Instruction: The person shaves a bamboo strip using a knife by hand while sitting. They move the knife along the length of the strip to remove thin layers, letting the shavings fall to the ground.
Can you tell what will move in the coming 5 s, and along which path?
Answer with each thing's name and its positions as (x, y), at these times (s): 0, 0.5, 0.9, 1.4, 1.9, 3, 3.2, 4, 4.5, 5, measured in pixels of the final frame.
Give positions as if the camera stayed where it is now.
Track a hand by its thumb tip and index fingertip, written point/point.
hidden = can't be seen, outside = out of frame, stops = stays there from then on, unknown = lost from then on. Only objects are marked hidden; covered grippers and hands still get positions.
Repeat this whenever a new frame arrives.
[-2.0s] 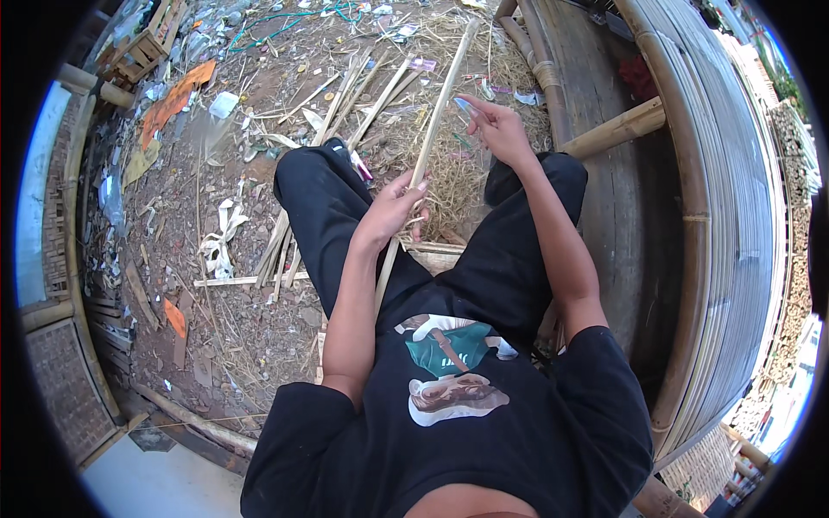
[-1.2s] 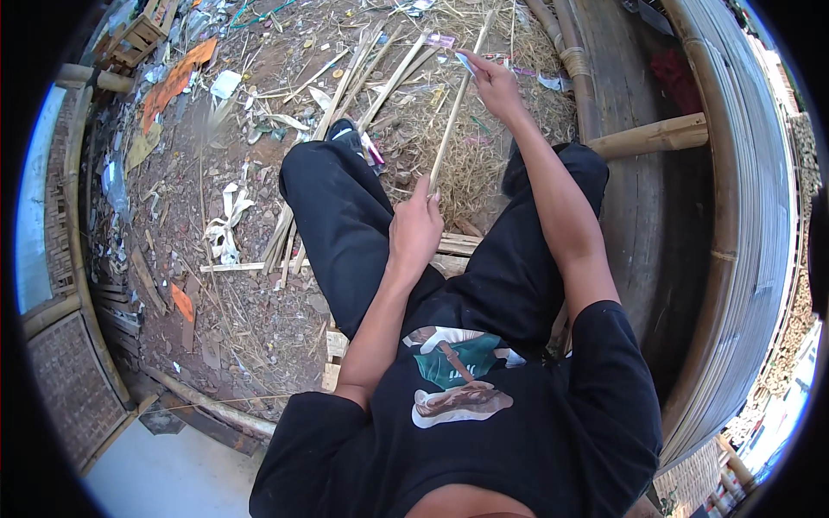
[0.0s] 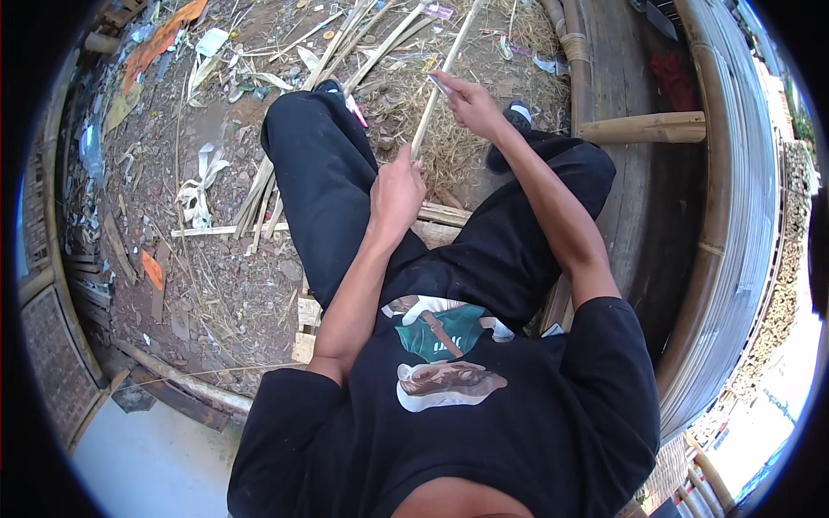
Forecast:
long bamboo strip: (416, 146) (407, 149) (400, 154) (413, 159) (412, 165) (407, 165) (410, 161) (406, 161) stops
small knife: (442, 87) (446, 84) (469, 96) (474, 64) (466, 54) (444, 85) (452, 83) (441, 99) (476, 103) (441, 80)
left hand: (418, 156)/(411, 146) (414, 152)/(406, 150) (415, 160)/(414, 169) (419, 167)/(427, 158) (427, 164)/(419, 149) (418, 162)/(415, 152) (421, 160)/(418, 148) (412, 161)/(410, 151) (412, 157)/(415, 166) (409, 160)/(404, 146)
right hand: (441, 90)/(426, 74) (449, 89)/(433, 76) (459, 100)/(460, 82) (481, 66)/(471, 49) (474, 54)/(462, 37) (447, 82)/(433, 65) (455, 76)/(448, 55) (428, 86)/(438, 91) (465, 107)/(478, 100) (451, 83)/(438, 63)

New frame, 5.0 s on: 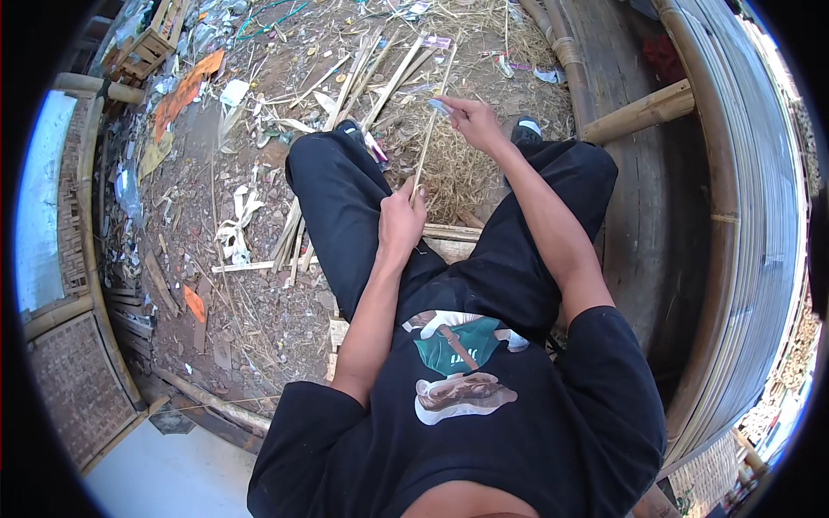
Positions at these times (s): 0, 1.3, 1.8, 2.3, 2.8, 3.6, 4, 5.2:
small knife: (443, 109) (436, 127) (441, 107) (440, 110) (444, 105) (419, 156) (449, 103) (450, 106)
left hand: (421, 187)/(417, 175) (427, 184)/(427, 189) (428, 184)/(428, 180) (429, 184)/(428, 184) (432, 184)/(432, 185) (428, 179)/(427, 187) (435, 181)/(439, 190) (438, 179)/(443, 185)
right hand: (452, 110)/(437, 93) (444, 130)/(428, 113) (451, 106)/(445, 100) (448, 107)/(445, 103) (450, 103)/(449, 100) (432, 147)/(426, 143) (455, 102)/(443, 83) (453, 107)/(446, 96)

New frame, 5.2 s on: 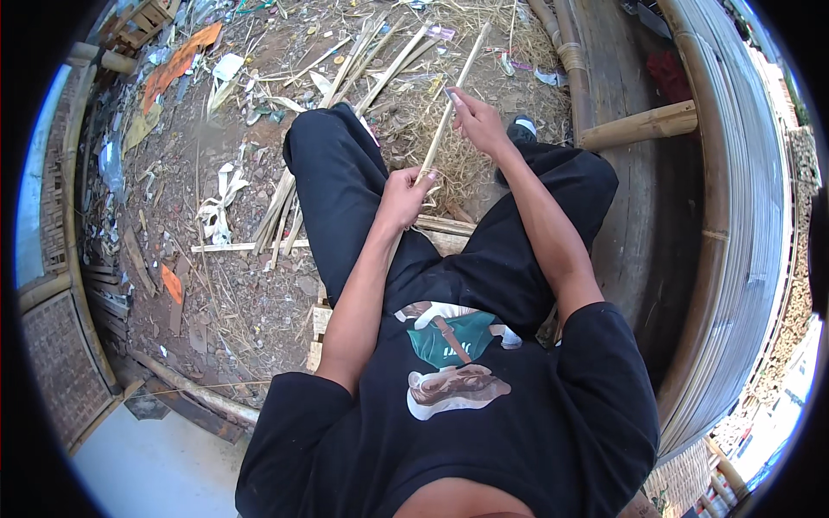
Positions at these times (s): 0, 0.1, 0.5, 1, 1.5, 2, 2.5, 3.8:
small knife: (452, 97) (453, 99) (453, 96) (440, 129) (460, 138) (487, 118) (463, 212) (488, 62)
left hand: (434, 170)/(438, 176) (436, 170)/(438, 178) (435, 170)/(434, 185) (430, 166)/(429, 177) (425, 167)/(424, 173) (412, 141)/(434, 164) (431, 143)/(420, 178) (431, 163)/(447, 173)
right hand: (455, 99)/(449, 87) (455, 97)/(453, 85) (452, 94)/(451, 86) (446, 123)/(440, 113) (459, 139)/(455, 125) (489, 125)/(481, 111) (462, 217)/(458, 200) (495, 71)/(485, 50)

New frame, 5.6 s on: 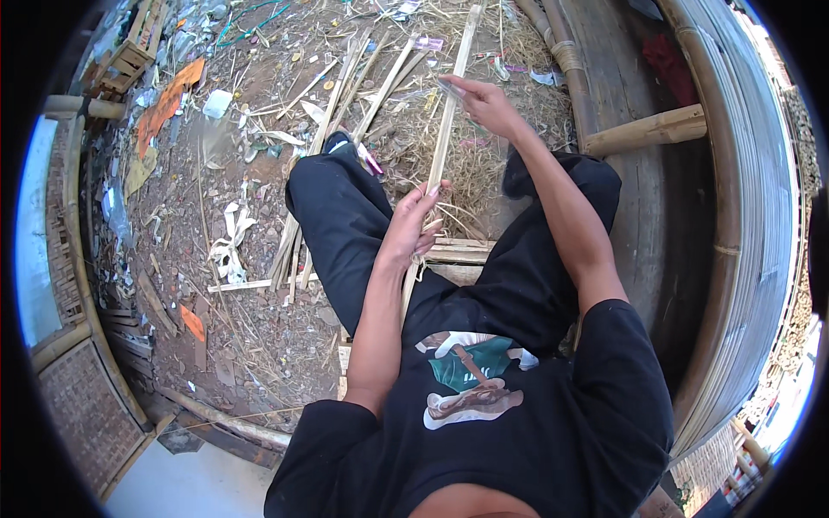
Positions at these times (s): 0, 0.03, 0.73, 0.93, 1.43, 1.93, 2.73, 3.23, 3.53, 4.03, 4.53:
long bamboo strip: (433, 188) (433, 185) (433, 213) (424, 212) (424, 224) (418, 236) (423, 229) (437, 190) stops
small knife: (452, 89) (455, 84) (482, 48) (455, 71) (460, 62) (445, 79) (465, 74) (462, 71) (460, 73) (458, 90) (467, 96)
left hand: (436, 190)/(449, 184) (437, 190)/(450, 185) (436, 171)/(442, 161) (439, 152)/(453, 151) (442, 155)/(453, 158) (434, 154)/(444, 157) (445, 154)/(451, 158) (449, 161)/(443, 155) (449, 167)/(443, 165) (445, 172)/(440, 174) (447, 171)/(442, 173)
right hand: (459, 90)/(444, 75) (464, 84)/(448, 68) (486, 47)/(477, 32) (466, 71)/(452, 57) (472, 68)/(458, 48) (456, 85)/(444, 66) (469, 77)/(456, 59) (466, 70)/(458, 58) (465, 73)/(456, 63) (462, 89)/(453, 79) (457, 91)/(460, 78)

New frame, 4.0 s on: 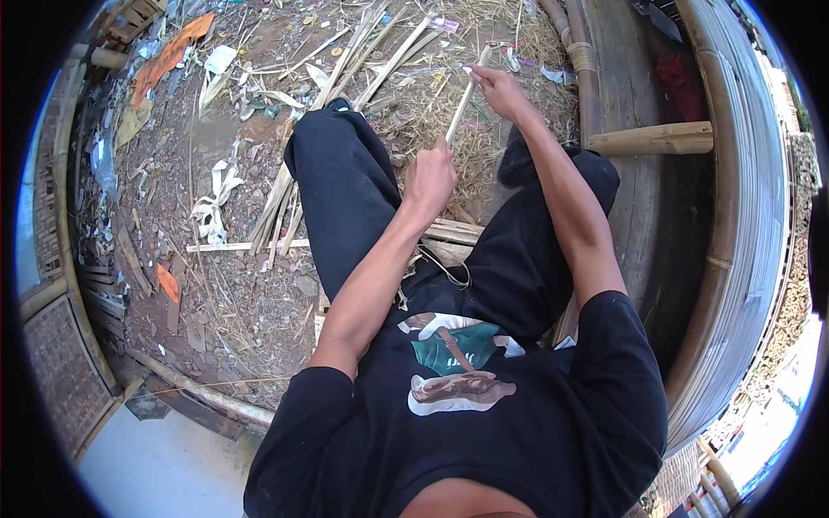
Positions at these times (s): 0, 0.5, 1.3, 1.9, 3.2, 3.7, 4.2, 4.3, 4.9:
long bamboo strip: (438, 168) (440, 166) (437, 166) (446, 163) (447, 163) (434, 160) (433, 167) (436, 168) (424, 184)
small knife: (471, 73) (480, 79) (491, 83) (480, 63) (473, 78) (455, 93) (457, 92) (463, 89) (466, 64)
left hand: (449, 149)/(443, 151) (451, 149)/(445, 150) (448, 143)/(442, 147) (455, 147)/(449, 150) (454, 147)/(448, 147) (445, 142)/(439, 146) (453, 147)/(440, 153) (456, 155)/(441, 165) (430, 176)/(428, 184)
right hand: (476, 72)/(468, 61) (471, 72)/(475, 61) (481, 98)/(479, 70) (487, 64)/(474, 49) (478, 75)/(464, 62) (461, 93)/(452, 81) (452, 91)/(454, 84) (454, 89)/(455, 80) (461, 68)/(463, 48)

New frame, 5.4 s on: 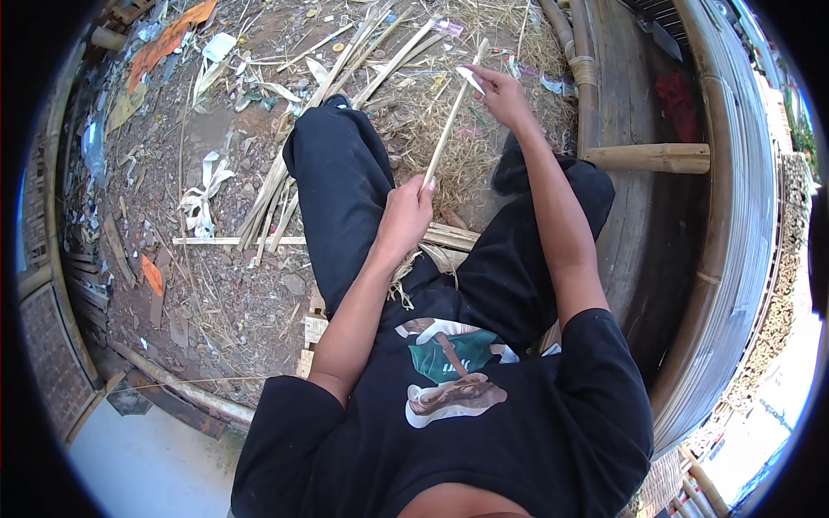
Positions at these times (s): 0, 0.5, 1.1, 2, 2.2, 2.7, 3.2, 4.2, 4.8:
long bamboo strip: (424, 189) (426, 190) (420, 188) (421, 188) (421, 188) (414, 193) (406, 204) (443, 191) (428, 189)
small knife: (470, 80) (460, 81) (453, 100) (478, 91) (478, 101) (489, 99) (504, 115) (588, 80) (495, 58)
left hand: (430, 180)/(428, 184) (430, 185)/(425, 193) (425, 182)/(420, 192) (437, 179)/(429, 188) (438, 179)/(427, 187) (435, 185)/(423, 188) (458, 159)/(445, 150) (513, 110)/(510, 120) (486, 99)/(489, 114)
right hand: (482, 79)/(467, 60) (473, 82)/(459, 67) (459, 102)/(446, 88) (477, 101)/(473, 99) (480, 110)/(476, 108) (473, 116)/(491, 115) (482, 120)/(500, 133) (594, 83)/(580, 61) (503, 57)/(484, 41)

